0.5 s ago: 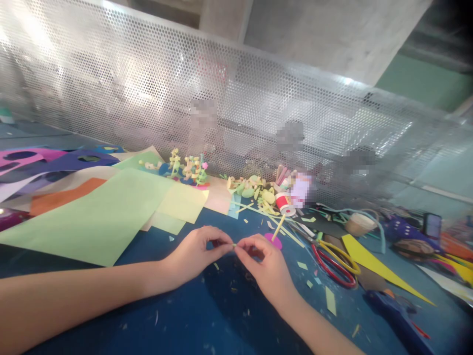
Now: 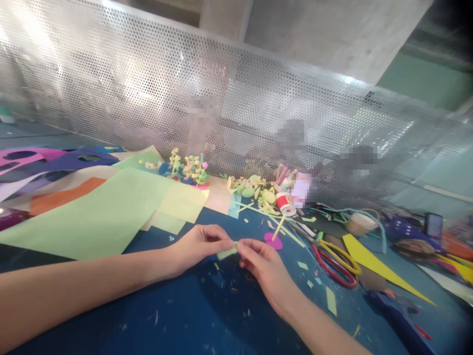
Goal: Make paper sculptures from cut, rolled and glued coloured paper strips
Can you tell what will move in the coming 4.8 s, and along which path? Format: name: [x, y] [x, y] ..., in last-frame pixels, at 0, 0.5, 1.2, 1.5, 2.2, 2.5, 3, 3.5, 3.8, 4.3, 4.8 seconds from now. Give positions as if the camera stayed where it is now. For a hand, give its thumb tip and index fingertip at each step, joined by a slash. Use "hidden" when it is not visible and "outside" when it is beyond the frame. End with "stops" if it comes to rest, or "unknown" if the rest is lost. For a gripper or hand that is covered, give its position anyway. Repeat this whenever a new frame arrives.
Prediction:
small light green paper strip: [228, 251] [228, 246] [235, 245] [237, 245] [237, 244] [237, 244] [236, 244] [235, 244] [235, 246] [234, 244] [231, 242]
left hand: [234, 244]/[233, 249] [230, 237]/[231, 243] [234, 245]/[236, 252] [234, 245]/[236, 252] [234, 243]/[234, 253] [234, 246]/[236, 251] [234, 249]/[231, 252] [232, 246]/[236, 241] [231, 251]/[234, 247] [233, 246]/[235, 242] [229, 237]/[226, 237]
right hand: [238, 243]/[235, 249] [238, 253]/[236, 248] [242, 250]/[241, 255] [243, 249]/[242, 252] [241, 250]/[241, 252] [240, 248]/[243, 242] [239, 248]/[237, 244] stops

